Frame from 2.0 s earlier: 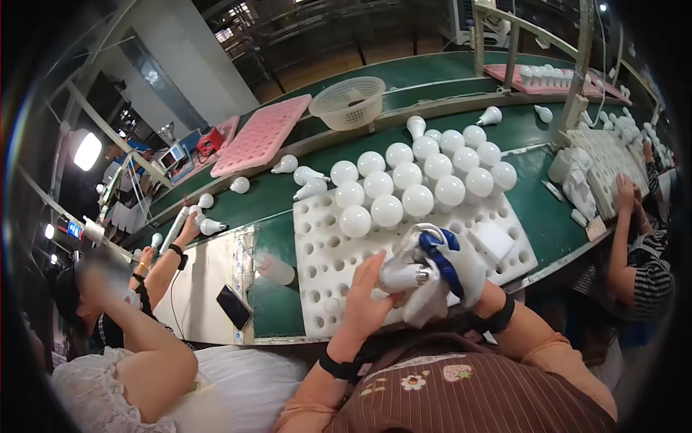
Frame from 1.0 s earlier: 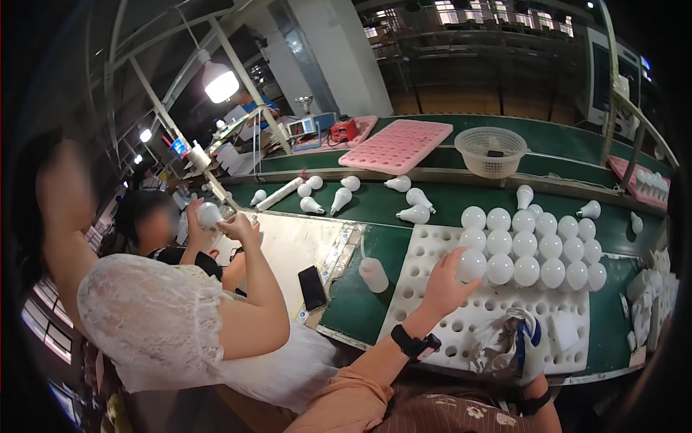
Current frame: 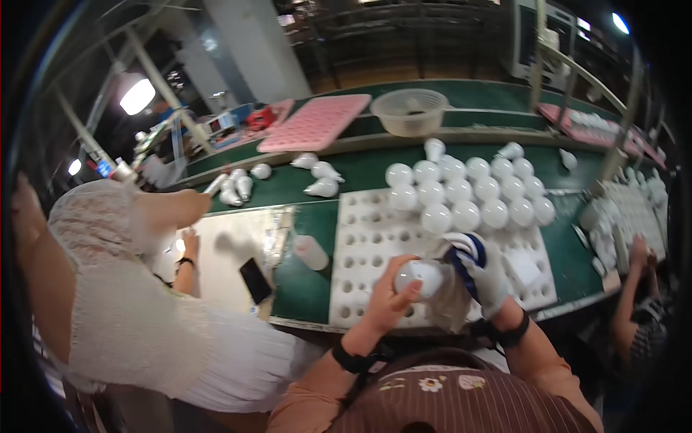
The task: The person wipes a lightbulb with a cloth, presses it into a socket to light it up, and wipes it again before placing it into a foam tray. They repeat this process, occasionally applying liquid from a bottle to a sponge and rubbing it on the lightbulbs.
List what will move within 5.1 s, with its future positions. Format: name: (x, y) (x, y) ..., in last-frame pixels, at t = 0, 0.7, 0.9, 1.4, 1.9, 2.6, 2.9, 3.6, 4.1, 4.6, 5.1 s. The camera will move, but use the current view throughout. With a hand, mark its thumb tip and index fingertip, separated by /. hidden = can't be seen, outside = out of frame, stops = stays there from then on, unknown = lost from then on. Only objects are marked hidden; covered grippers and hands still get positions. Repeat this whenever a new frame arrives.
white wiping cloth: (449, 290) (446, 297) (448, 264) stops
white sponge block: (522, 268) (522, 268) (522, 268) (513, 266) (491, 274) (500, 275) (508, 274) (506, 273) (500, 269) hidden hidden
white lightbulb: (417, 280) (413, 250) (400, 252) (480, 277) (479, 279) (482, 282) (485, 280) (484, 280) (477, 277) stops
left hand: (418, 281)/(414, 261) (383, 258)/(411, 250) (363, 256)/(414, 256) (475, 294)/(474, 257) (480, 298)/(477, 258) (476, 298)/(483, 257) (475, 300)/(483, 258) (477, 297)/(485, 255) (478, 294)/(474, 252) stops
right hand: (456, 256)/(453, 240) (443, 250)/(443, 225) (450, 273)/(454, 245) (514, 287)/(521, 255) (490, 300)/(491, 275) (501, 293)/(506, 266) (509, 290)/(510, 266) (505, 291)/(505, 266) (502, 285)/(500, 258) (488, 290)/(491, 262) (491, 294)/(491, 268)

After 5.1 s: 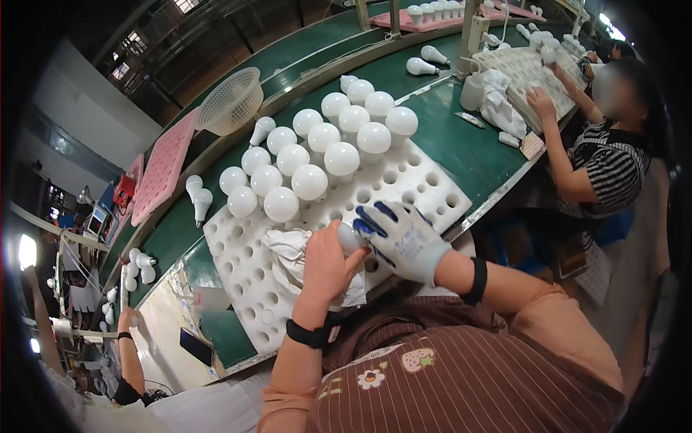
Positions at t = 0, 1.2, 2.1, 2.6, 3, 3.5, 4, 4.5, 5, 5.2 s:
white wiping cloth: (287, 258) (287, 258) (313, 281) (261, 306) (372, 274) (311, 262) (333, 250) (338, 216) (332, 234) (280, 257)
white lightbulb: (350, 237) (354, 243) (238, 294) (258, 291) (293, 322) (338, 284) (296, 236) (299, 253) (274, 279) (298, 282)
left hand: (365, 251)/(337, 221) (367, 254)/(335, 216) (247, 295)/(224, 278) (260, 284)/(257, 269) (317, 324)/(286, 280) (295, 262)/(326, 248) (312, 262)/(290, 234) (294, 280)/(275, 241) (300, 294)/(237, 259) (324, 289)/(272, 248)
right hand: (379, 251)/(361, 225) (389, 235)/(371, 214) (314, 277)/(296, 255) (281, 309)/(244, 268) (340, 272)/(319, 261) (317, 283)/(296, 252) (329, 233)/(324, 204) (333, 194)/(320, 187) (339, 207)/(331, 189) (297, 278)/(281, 229)

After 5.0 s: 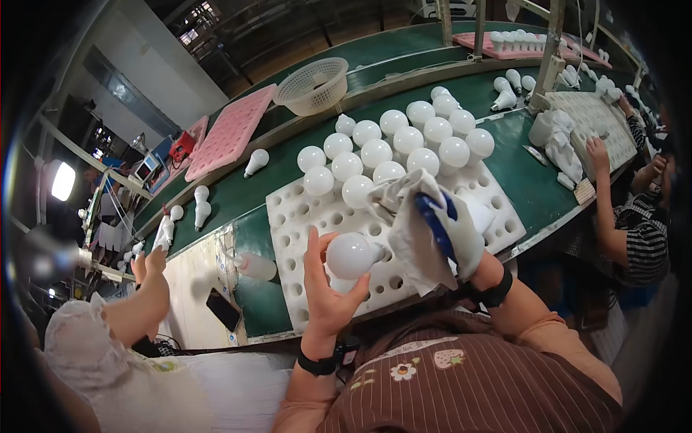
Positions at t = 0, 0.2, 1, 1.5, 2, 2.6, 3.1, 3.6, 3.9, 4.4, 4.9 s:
white wiping cloth: (411, 227) (366, 236) (411, 258) (410, 254) (407, 262) (377, 257) (379, 248) (414, 252) (402, 261) (404, 233) (413, 236)
white lightbulb: (353, 255) (374, 263) (302, 240) (275, 180) (262, 157) stops
white lightbulb: (318, 181) (318, 181) (318, 181) (318, 181) (296, 183) (386, 278) (363, 246) (374, 235) (376, 232) (376, 250) (331, 256)
left hand: (367, 277)/(317, 230) (389, 277)/(355, 227) (279, 241)/(306, 229) (262, 185)/(270, 187) (309, 182)/(288, 175) (368, 236)/(393, 226) (384, 229)/(405, 232) (343, 253)/(346, 227) (348, 242)/(365, 222) (388, 258)/(361, 233) (310, 257)/(357, 248)
right hand: (423, 205)/(416, 188) (374, 260)/(370, 211) (421, 242)/(416, 219) (418, 244)/(413, 219) (418, 243)/(411, 225) (382, 245)/(373, 230) (392, 263)/(387, 213) (415, 213)/(398, 205) (396, 221)/(393, 199) (395, 210)/(394, 193) (418, 203)/(410, 200)

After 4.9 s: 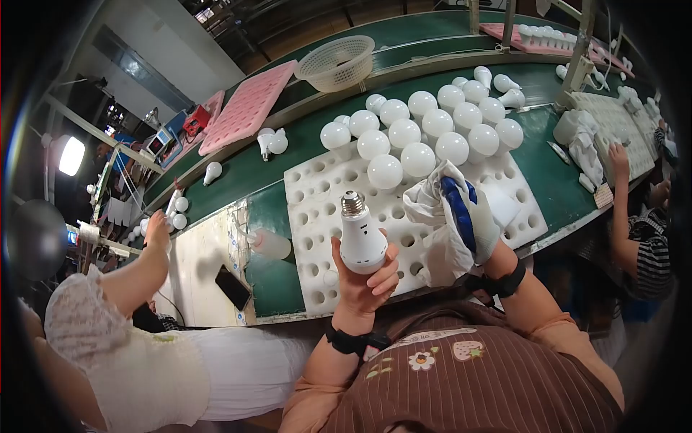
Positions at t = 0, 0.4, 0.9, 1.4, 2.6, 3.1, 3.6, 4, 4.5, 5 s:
white wiping cloth: (441, 222) (429, 230) (430, 236) (386, 244) (412, 252) (405, 247) (404, 246) (383, 225) stops
white sponge block: (500, 206) (500, 206) (500, 206) (500, 206) (500, 206) (500, 206) (500, 206) (501, 196) (503, 205) (467, 220)
white lightbulb: (360, 237) (355, 244) (354, 252) (359, 245) (257, 176) stops
white lightbulb: (335, 135) (335, 135) (335, 135) (335, 135) (337, 133) (379, 247) (369, 247) (402, 236) (446, 230) (442, 234)
left hand: (332, 236)/(384, 230) (344, 246)/(386, 237) (321, 244)/(377, 237) (385, 250)/(336, 213) (348, 135)/(323, 124) (371, 216)/(377, 204) (338, 236)/(354, 214) (406, 263)/(385, 216) (451, 251)/(434, 214) (450, 252)/(435, 213)
right hand: (448, 188)/(439, 185) (438, 205)/(429, 195) (438, 210)/(430, 203) (409, 240)/(394, 206) (421, 239)/(411, 215) (419, 229)/(404, 200) (391, 221)/(381, 201) (483, 207)/(489, 180) (509, 218)/(514, 188) (476, 232)/(470, 201)

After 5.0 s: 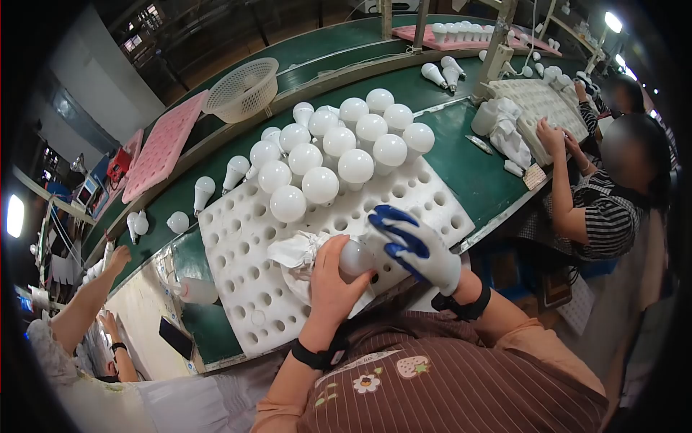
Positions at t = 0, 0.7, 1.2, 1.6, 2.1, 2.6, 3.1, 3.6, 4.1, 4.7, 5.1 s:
white wiping cloth: (295, 260) (295, 260) (295, 260) (295, 260) (295, 260) (295, 260) (295, 260) (295, 260) (327, 276) (287, 307) (370, 288)
white sponge block: (378, 240) (391, 228) (380, 248) (376, 244) (366, 247) (382, 224) (385, 218) (388, 214) stops
white lightbulb: (358, 257) (364, 254) (352, 261) (355, 259) (356, 255) (353, 249) (330, 236) (334, 249) (254, 288) (254, 321) (280, 364)
left hand: (369, 273)/(346, 237) (369, 274)/(343, 238) (367, 274)/(345, 238) (364, 272)/(349, 238) (363, 270)/(341, 231) (359, 260)/(337, 236) (301, 238)/(340, 241) (306, 244)/(349, 255) (249, 270)/(288, 260) (281, 288)/(267, 262) (333, 314)/(303, 273)
right hand: (390, 251)/(378, 220) (399, 237)/(388, 216) (389, 254)/(378, 230) (390, 255)/(380, 228) (380, 269)/(369, 245) (393, 241)/(378, 213) (379, 253)/(363, 230) (386, 241)/(373, 202) (342, 269)/(331, 228) (286, 312)/(261, 276) (318, 259)/(306, 252)

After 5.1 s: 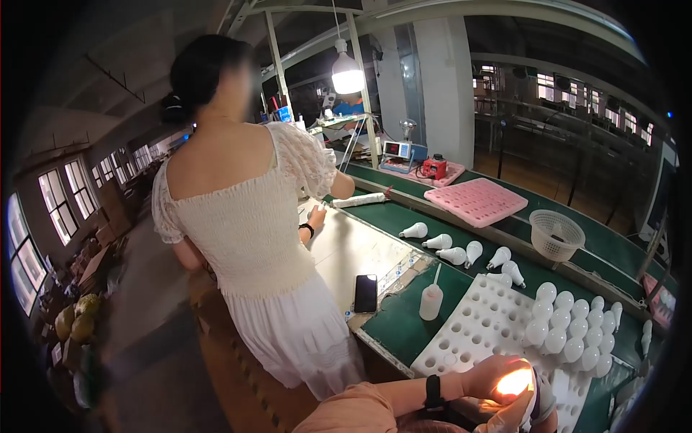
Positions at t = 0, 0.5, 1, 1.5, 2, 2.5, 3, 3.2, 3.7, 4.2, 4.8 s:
white wiping cloth: (514, 411) (538, 397) (528, 383) (546, 366) (509, 396) (509, 400) (510, 398) (508, 401) (527, 392) (518, 381) (534, 390)
white lightbulb: (516, 382) (531, 347) (544, 343) (538, 366) (536, 329) (509, 271) (498, 265) stops
white lightbulb: (536, 332) (536, 332) (536, 332) (536, 332) (536, 332) (536, 332) (536, 332) (537, 331) (534, 334) (525, 383) (535, 375)
left hand: (512, 397)/(528, 365) (523, 371)/(522, 338) (511, 342)/(528, 359) (519, 389)/(521, 352) (514, 353)/(512, 323) (491, 274)/(493, 278) (517, 331)/(512, 323) (537, 330)/(526, 313) (532, 333)/(531, 327) (528, 348)/(537, 355) (519, 387)/(534, 355)
right hand: (524, 369)/(519, 361) (560, 367)/(554, 353) (560, 362)/(554, 353) (562, 352)/(557, 347) (536, 367)/(527, 360) (530, 381)/(538, 369) (527, 385)/(535, 372) (527, 385)/(536, 372) (552, 382)/(555, 365) (546, 353)/(541, 348) (553, 371)/(551, 364)

